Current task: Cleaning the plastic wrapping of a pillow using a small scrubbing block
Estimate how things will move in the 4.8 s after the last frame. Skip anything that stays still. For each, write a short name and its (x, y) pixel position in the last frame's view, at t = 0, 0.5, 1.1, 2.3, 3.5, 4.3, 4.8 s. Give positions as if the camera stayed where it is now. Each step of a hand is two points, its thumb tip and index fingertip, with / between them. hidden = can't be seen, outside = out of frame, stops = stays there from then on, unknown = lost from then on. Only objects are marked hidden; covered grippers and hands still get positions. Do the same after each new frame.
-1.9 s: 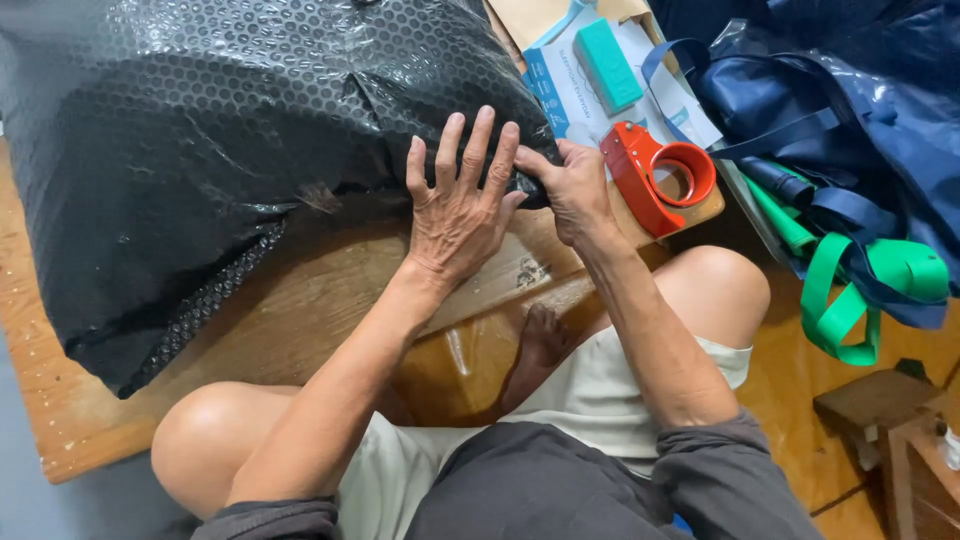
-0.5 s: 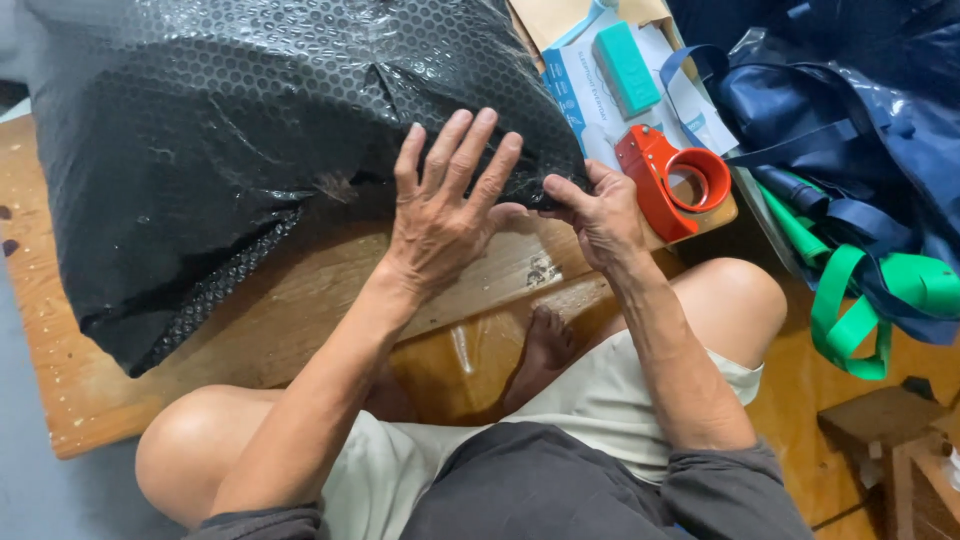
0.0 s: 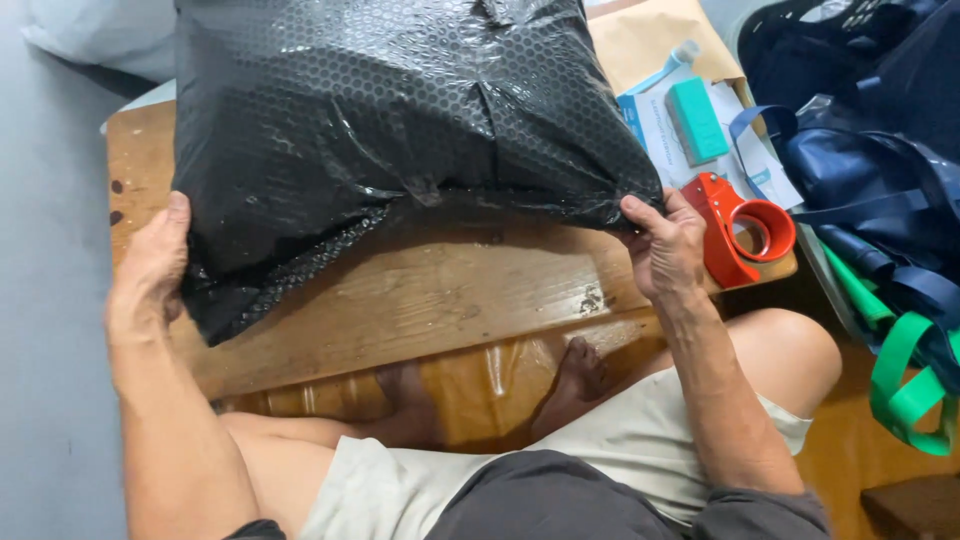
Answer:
black bubble-wrapped pillow: (393, 112) (412, 130) (406, 113) (404, 108) (408, 105) (378, 111) (382, 109)
left hand: (175, 196)/(197, 211) (249, 219)/(262, 202) (261, 291)/(254, 267) (276, 283)/(261, 280) (271, 265)/(217, 259) (259, 274)/(240, 274) (261, 279)/(234, 264)
right hand: (632, 205)/(638, 184) (599, 190)/(662, 146) (284, 275)/(295, 272) (270, 241)/(278, 247) (303, 335)/(283, 275) (239, 264)/(260, 263) (271, 243)/(283, 238)

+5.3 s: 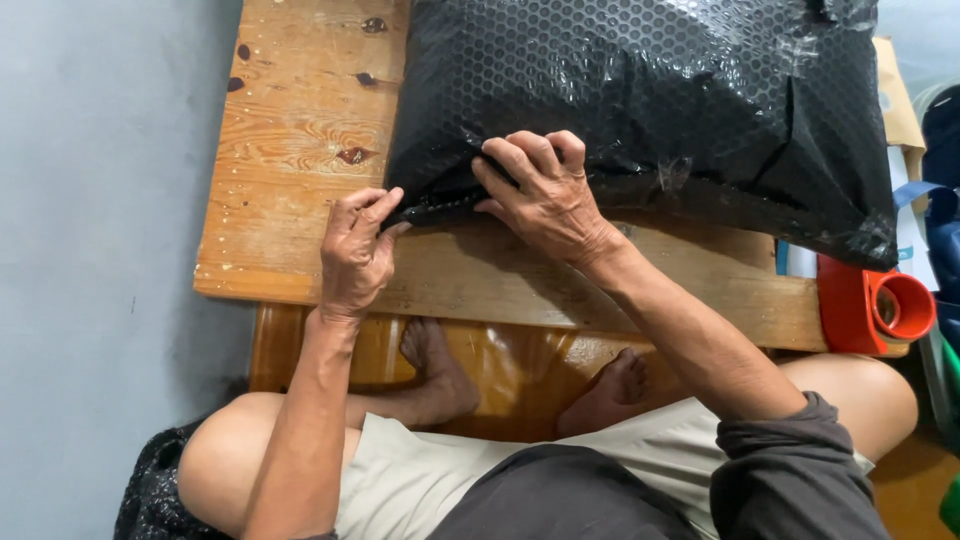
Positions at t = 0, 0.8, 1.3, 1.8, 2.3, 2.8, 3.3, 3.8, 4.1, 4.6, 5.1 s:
black bubble-wrapped pillow: (638, 94) (636, 98) (638, 102) (637, 101) (641, 101) (642, 98) (642, 102) (637, 124) (623, 132) (620, 131) (630, 122)
red tape dispenser: (870, 306) (870, 306) (870, 306) (870, 306) (870, 306) (870, 306) (870, 306) (870, 306) (870, 306) (874, 294) (793, 342)
left hand: (408, 219)/(400, 190) (397, 205)/(391, 195) (389, 200)/(362, 189) (396, 222)/(379, 203) (401, 227)/(385, 209) (399, 224)/(383, 209) (398, 226)/(383, 209) (388, 233)/(379, 220) (390, 235)/(378, 222) (385, 235)/(369, 214) (380, 230)/(349, 214)
right hand: (470, 200)/(476, 162) (469, 186)/(495, 187) (457, 187)/(468, 150) (472, 165)/(475, 92) (487, 209)/(477, 198) (481, 166)/(478, 119) (557, 160)/(595, 105) (549, 212)/(561, 159) (751, 248)/(797, 217) (829, 301)/(877, 320) (766, 360)/(807, 382)

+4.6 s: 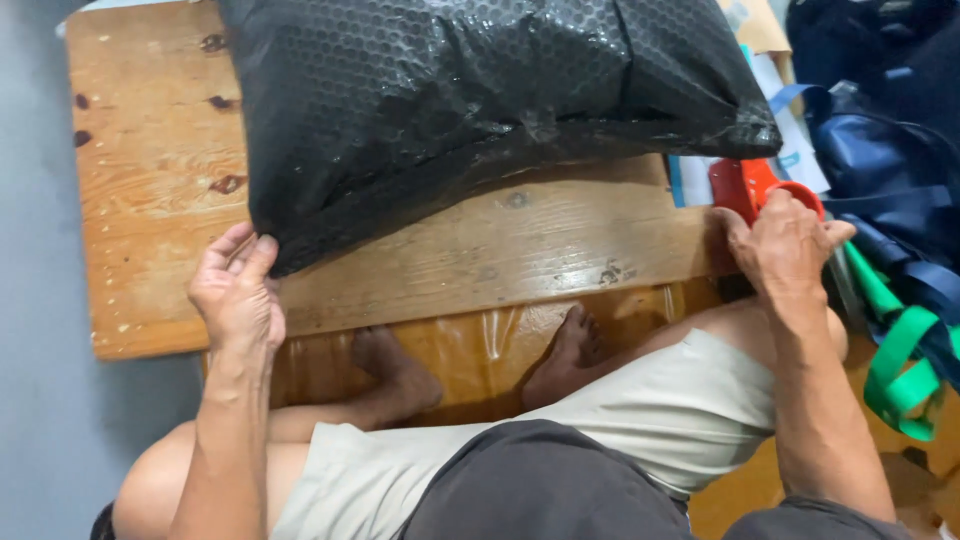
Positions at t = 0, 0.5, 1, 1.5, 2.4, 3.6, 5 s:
black bubble-wrapped pillow: (480, 87) (466, 77) (466, 73) (466, 76) (470, 86) stops
red tape dispenser: (758, 192) (679, 256) (495, 327) (470, 342) (469, 343) (476, 346) (493, 352)
left hand: (265, 248)/(243, 230) (247, 245)/(204, 237) (265, 234)/(263, 226) (243, 223)/(226, 230) (425, 292)/(400, 274) (402, 282)/(377, 276) (499, 375)/(469, 292)
right hand: (722, 209)/(767, 216) (658, 280)/(697, 291) (489, 337)/(495, 337) (466, 357)/(471, 357) (468, 363)/(476, 354) (465, 387)/(486, 365) (463, 373)/(477, 367)

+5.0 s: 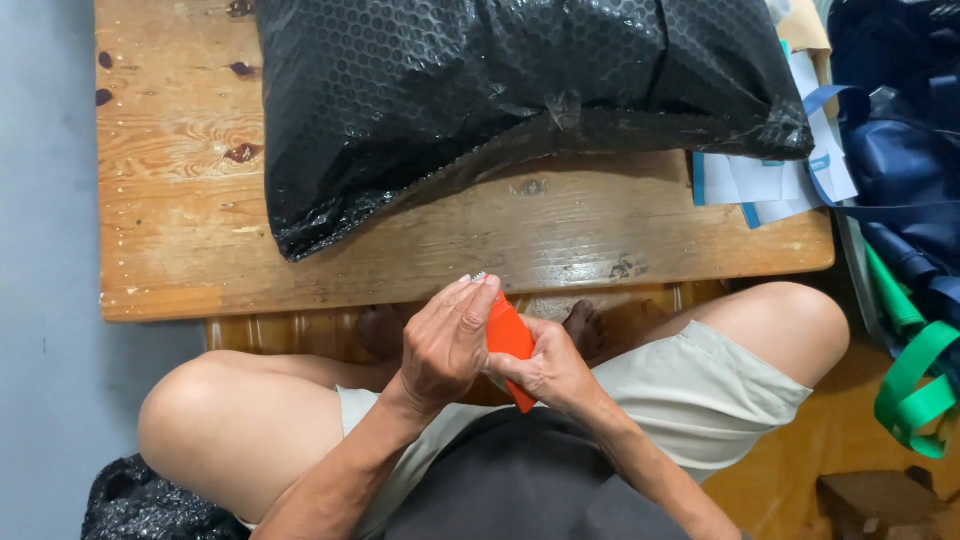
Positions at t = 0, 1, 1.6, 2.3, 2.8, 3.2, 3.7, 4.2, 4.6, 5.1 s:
black bubble-wrapped pillow: (510, 83) (510, 83) (510, 83) (510, 83) (510, 83) (530, 20) (519, 10) (507, 9) (514, 7) (520, 4)
red tape dispenser: (509, 342) (793, 239) (796, 211) stops
piece of clear tape: hidden hidden (584, 269) (489, 274) (436, 377) (394, 271) (324, 214) (302, 203) (298, 193) (302, 193)
left hand: (519, 367)/(493, 280) (461, 245)/(517, 218) (441, 258)/(527, 226) (399, 298)/(425, 215) (355, 258)/(299, 236) (314, 214)/(301, 209) (298, 192)/(273, 190) (297, 188)/(268, 181) (294, 189)/(269, 183) (298, 194)/(272, 193)
right hand: (477, 361)/(492, 357) (753, 257)/(804, 247) (605, 276)/(602, 251) (491, 292)/(501, 281) (463, 386)/(465, 379) (410, 277)/(407, 257) (331, 216)/(335, 196) (313, 192)/(315, 186) (308, 184)/(311, 177) (302, 181)/(301, 165)

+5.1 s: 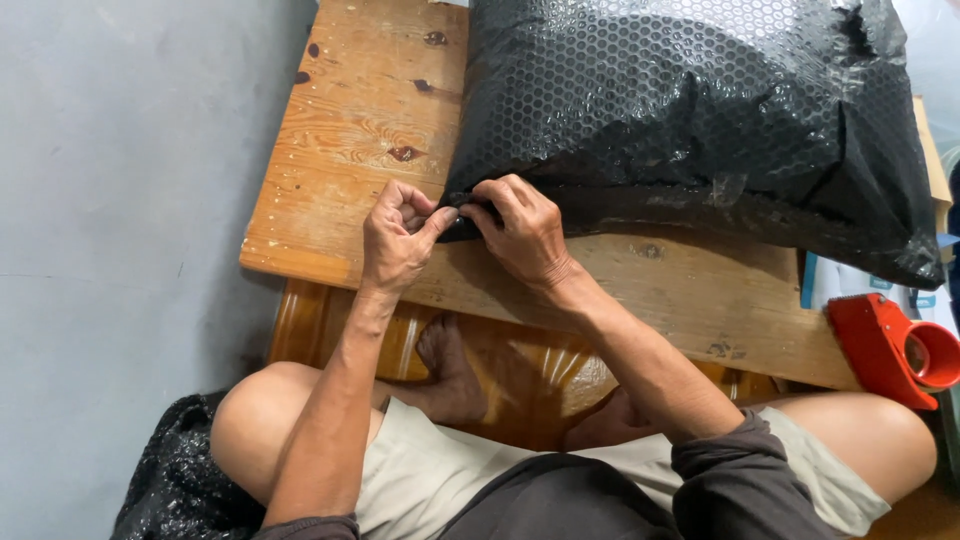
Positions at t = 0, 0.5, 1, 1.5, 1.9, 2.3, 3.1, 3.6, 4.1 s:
left hand: (449, 211)/(427, 206) (446, 217)/(423, 214) (450, 220)/(425, 220) (448, 218)/(442, 207) (443, 219)/(454, 191) (436, 219)/(451, 192) (448, 215)/(449, 196) stops
right hand: (466, 202)/(474, 189) (465, 200)/(502, 120) (470, 171)/(513, 104) (464, 192)/(493, 115) (484, 179)/(498, 121) (454, 212)/(490, 122) (469, 189)/(496, 133) (495, 206)/(493, 138) (504, 211)/(488, 141)

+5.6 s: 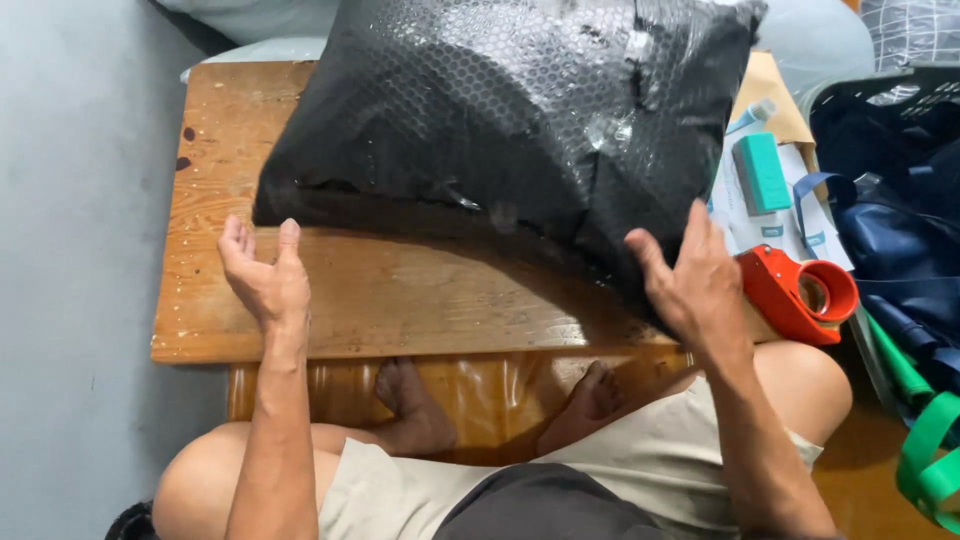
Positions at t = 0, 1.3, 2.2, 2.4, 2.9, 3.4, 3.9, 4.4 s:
black bubble-wrapped pillow: (525, 127) (486, 192) (428, 222) (425, 222) (434, 226) (433, 229) (421, 216) (379, 264)
left hand: (292, 230)/(238, 217) (374, 227)/(388, 228) (277, 298)/(276, 267) (244, 308)/(280, 296) (286, 313)/(306, 336) (286, 308)/(306, 317) (284, 307)/(307, 306) (205, 287)/(245, 275)
right hand: (633, 237)/(696, 207) (591, 197)/(619, 139) (522, 375)/(563, 257) (580, 311)/(572, 230) (519, 173)/(539, 127) (533, 71)/(535, 44) (544, 190)/(534, 147) (584, 304)/(563, 219)

